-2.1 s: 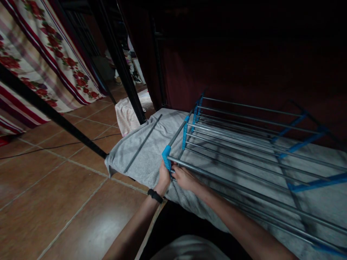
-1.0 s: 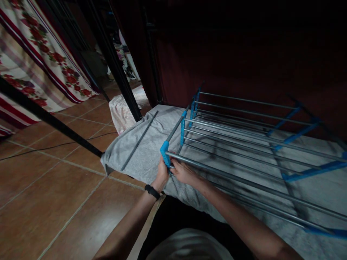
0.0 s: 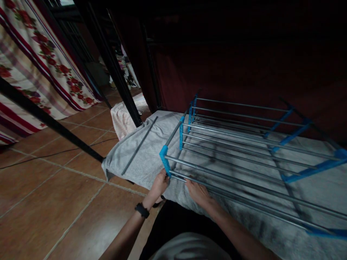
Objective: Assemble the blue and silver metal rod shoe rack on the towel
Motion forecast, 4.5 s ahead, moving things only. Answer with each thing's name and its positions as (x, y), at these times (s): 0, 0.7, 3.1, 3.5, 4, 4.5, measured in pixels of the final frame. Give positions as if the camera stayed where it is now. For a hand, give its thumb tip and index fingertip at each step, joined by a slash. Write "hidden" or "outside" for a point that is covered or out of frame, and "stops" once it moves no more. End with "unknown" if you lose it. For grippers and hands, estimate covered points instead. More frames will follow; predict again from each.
blue and silver shoe rack: (244, 159) (245, 159) (223, 142) stops
left hand: (168, 179)/(171, 176) (171, 182)/(174, 177) (230, 196)/(232, 197) (228, 196)/(233, 194) (225, 193)/(229, 193) (226, 194)/(230, 192)

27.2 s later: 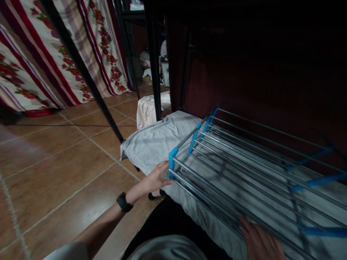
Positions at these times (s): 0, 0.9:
left hand: (174, 182)/(176, 169) (175, 173)/(175, 169)
right hand: (249, 238)/(238, 224) (216, 217)/(212, 201)

